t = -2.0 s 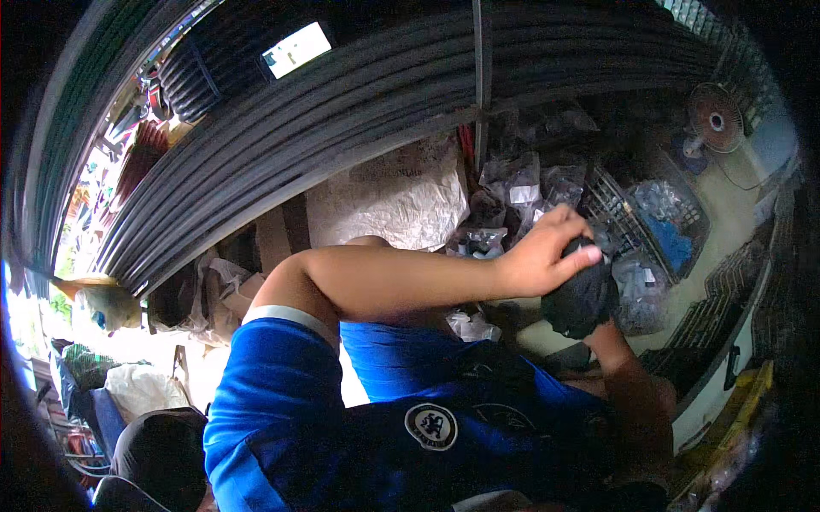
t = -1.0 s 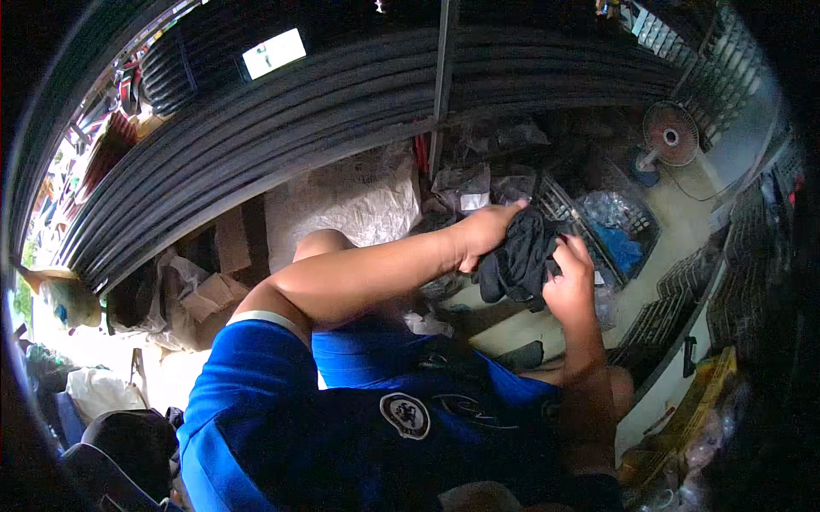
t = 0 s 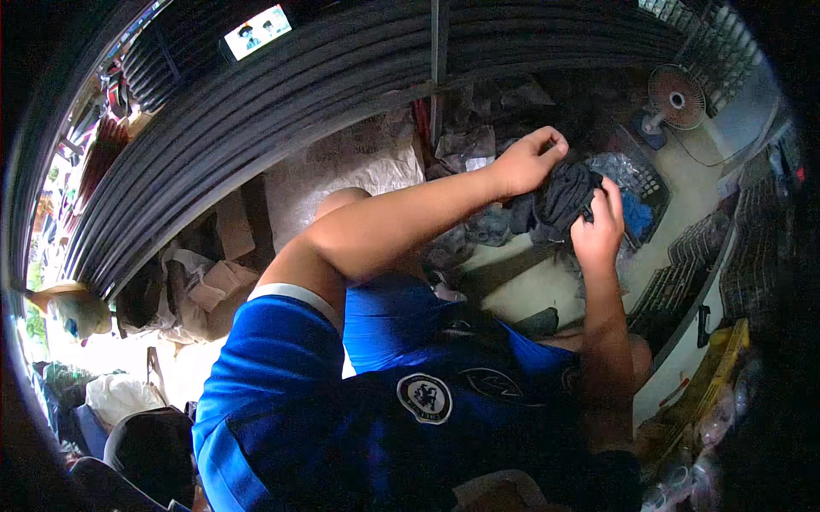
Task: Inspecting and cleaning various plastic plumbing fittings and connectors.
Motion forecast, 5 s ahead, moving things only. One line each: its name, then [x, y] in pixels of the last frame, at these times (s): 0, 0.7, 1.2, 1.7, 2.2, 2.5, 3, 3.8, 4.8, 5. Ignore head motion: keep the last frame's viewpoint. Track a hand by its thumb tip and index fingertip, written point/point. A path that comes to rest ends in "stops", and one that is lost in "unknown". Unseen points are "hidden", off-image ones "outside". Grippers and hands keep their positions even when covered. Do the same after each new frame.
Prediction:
black cleaning cloth: [559, 202] [554, 205] [539, 146] [530, 214] [558, 190] [550, 192] [565, 190] [548, 196] [554, 162] [551, 217]
grey threaded elbow fitting: hidden hidden [580, 185] [552, 198] [583, 204] [581, 220] [567, 215] [554, 213] [564, 205] [580, 202]
left hand: [568, 137]/[564, 153] [557, 159]/[555, 166] [516, 93]/[535, 105] [538, 148]/[546, 160] [557, 157]/[571, 153] [550, 161]/[575, 158] [573, 190]/[567, 188] [552, 158]/[533, 178] [544, 144]/[549, 128] [568, 188]/[577, 168]
right hand: [582, 205]/[592, 186] [568, 208]/[577, 193] [583, 196]/[579, 181] [554, 212]/[567, 188] [568, 207]/[590, 200] [583, 213]/[598, 179] [549, 224]/[570, 211] [536, 220]/[552, 205] [553, 220]/[584, 199] [567, 213]/[597, 190]

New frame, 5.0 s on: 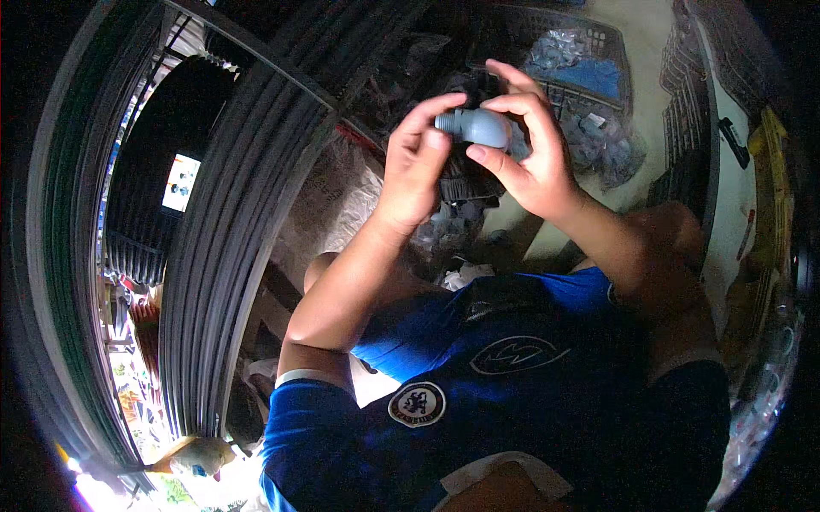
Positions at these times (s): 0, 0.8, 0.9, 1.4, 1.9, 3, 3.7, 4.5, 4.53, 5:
black cleaning cloth: [464, 164] [472, 175] [477, 174] [514, 125] [497, 124] [525, 191] [525, 206] [494, 149] [489, 152] [513, 160]
grey threaded elbow fitting: [479, 128] [464, 129] [465, 136] [477, 126] hidden [500, 144] [499, 145] [483, 151] [484, 150] [501, 131]
left hand: [453, 127]/[457, 97] [464, 120]/[448, 110] [469, 121]/[450, 123] [466, 102]/[454, 119] [489, 124]/[484, 123] [495, 166]/[504, 131] [509, 162]/[491, 136] [480, 121]/[489, 143] [483, 123]/[494, 148] [494, 124]/[491, 156]
right hand: [473, 148]/[485, 102] [473, 130]/[485, 119] [473, 129]/[488, 128] [522, 82]/[507, 69] [483, 154]/[482, 105] [533, 137]/[486, 134] [493, 179]/[494, 170] [495, 159]/[478, 124] [495, 159]/[473, 123] [496, 142]/[491, 96]

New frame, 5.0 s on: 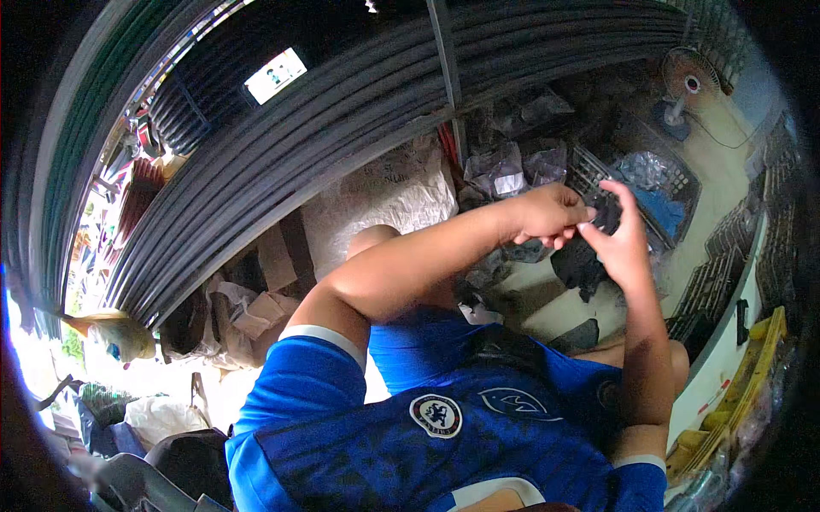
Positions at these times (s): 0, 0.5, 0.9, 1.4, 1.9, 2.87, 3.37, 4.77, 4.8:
black cleaning cloth: [589, 246] [605, 249] [663, 228] [652, 227] [648, 230] [686, 187] [631, 179] [590, 251] [588, 254]
grey threaded elbow fitting: [593, 218] [622, 211] hidden hidden hidden hidden hidden hidden hidden
grey threaded elbow fitting: hidden hidden [516, 298] [516, 298] [516, 298] [553, 272] [595, 159] [581, 193] [582, 198]
left hand: [594, 210]/[574, 232] [614, 183]/[600, 198] [533, 186]/[523, 178] [525, 209]/[511, 195] [518, 203]/[506, 198] [543, 278]/[548, 267] [618, 162]/[605, 179] [616, 209]/[601, 176] [616, 216]/[603, 181]
right hand: [585, 224]/[602, 187] [657, 159]/[642, 173] [686, 170]/[664, 173] [695, 164]/[675, 159] [691, 163]/[671, 159] [723, 188]/[707, 166] [629, 218]/[644, 162] [629, 213]/[606, 182] [641, 206]/[605, 184]

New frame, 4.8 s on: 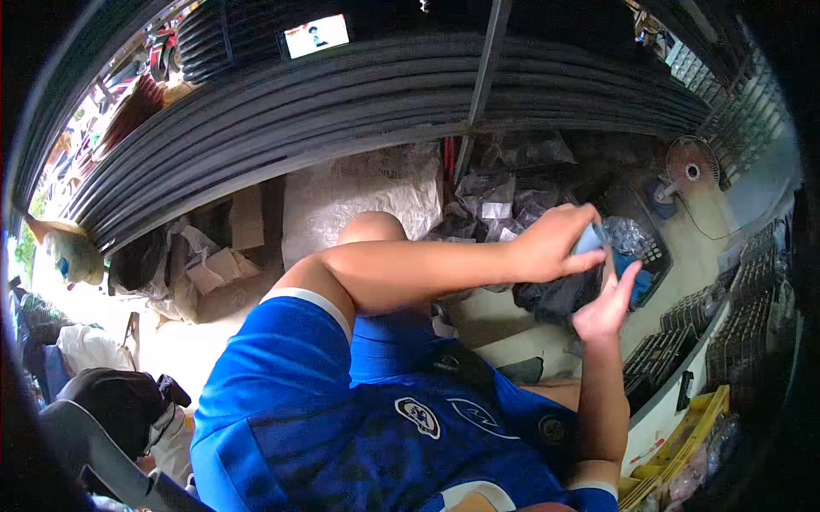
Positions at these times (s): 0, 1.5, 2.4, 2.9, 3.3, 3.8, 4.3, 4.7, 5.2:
black cleaning cloth: [561, 293] [592, 304] [552, 328] [558, 317] [574, 319] [563, 305] [550, 325] [586, 279] [562, 309]
grey threaded elbow fitting: [589, 239] [578, 283] [600, 288] [599, 272] [577, 294] [580, 261] [619, 277] [608, 240] [619, 266]
left hand: [599, 266]/[595, 231] [589, 265]/[581, 288] [578, 312]/[599, 286] [581, 304]/[590, 269] [578, 271]/[574, 294] [576, 274]/[570, 259] [576, 293]/[599, 245] [577, 238]/[568, 229] [571, 269]/[573, 249]
right hand: [622, 263]/[593, 236] [611, 296]/[596, 280] [592, 261]/[568, 263] [600, 267]/[584, 277] [598, 295]/[593, 296] [599, 260]/[593, 272] [586, 263]/[564, 261] [633, 256]/[607, 242] [567, 278]/[568, 250]

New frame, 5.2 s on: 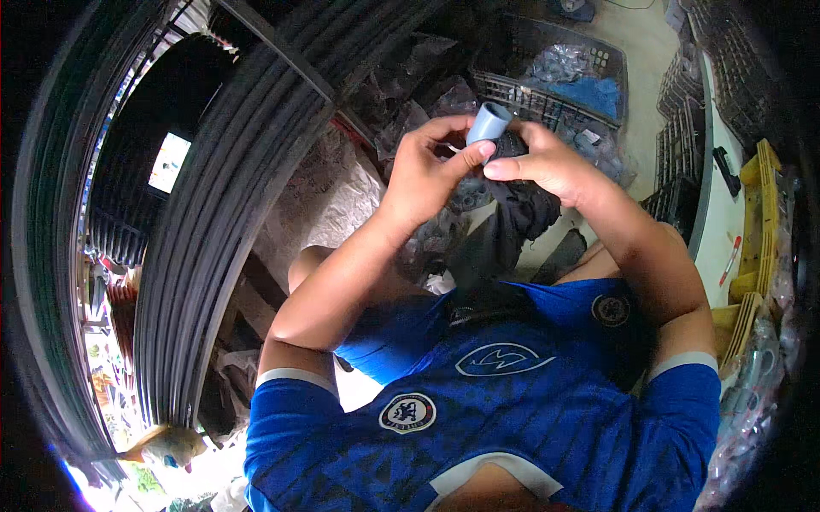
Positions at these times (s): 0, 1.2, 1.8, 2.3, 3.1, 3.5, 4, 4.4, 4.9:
black cleaning cloth: [519, 195] [523, 196] [515, 169] [554, 205] [520, 179] [541, 131] [512, 138] [537, 128] [517, 120]
grey threaded elbow fitting: [487, 128] hidden [485, 150] [524, 120] [504, 108] [514, 96] [482, 118] [449, 83] [521, 153]
left hand: [491, 152]/[482, 130] [492, 205]/[496, 176] [495, 165]/[490, 140] [410, 341]/[484, 198] [433, 164]/[460, 161] [512, 133]/[516, 119] [487, 117]/[507, 128] [448, 87]/[476, 104] [490, 111]/[513, 159]
right hand: [492, 166]/[484, 133] [505, 191]/[475, 116] [508, 171]/[497, 112] [537, 110]/[506, 104] [529, 108]/[508, 103] [535, 107]/[530, 80] [502, 144]/[502, 100] [584, 78]/[556, 67] [572, 119]/[520, 82]

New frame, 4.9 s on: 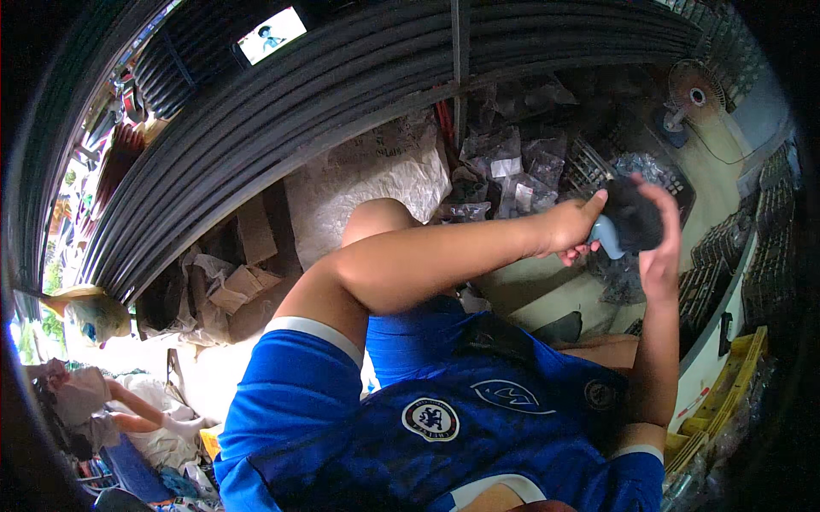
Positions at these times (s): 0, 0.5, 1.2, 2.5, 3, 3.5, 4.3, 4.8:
black cleaning cloth: [633, 215] [598, 234] [593, 276] [605, 227] [586, 289] [583, 245] [679, 205] [586, 218]
grey threaded elbow fitting: [605, 236] [606, 245] [609, 264] [612, 206] [615, 260] [579, 218] hidden hidden
left hand: [605, 189]/[593, 235] [606, 194]/[577, 222] [619, 248]/[617, 228] [611, 205]/[608, 189] [601, 266]/[623, 247] [601, 198]/[587, 192] [531, 174]/[525, 171] [573, 187]/[574, 193]
right hand: [675, 243]/[646, 188] [582, 255]/[610, 193] [598, 268]/[602, 213] [599, 233]/[623, 187] [605, 262]/[591, 222] [585, 240]/[598, 211] [688, 199]/[700, 178] [596, 223]/[590, 209]

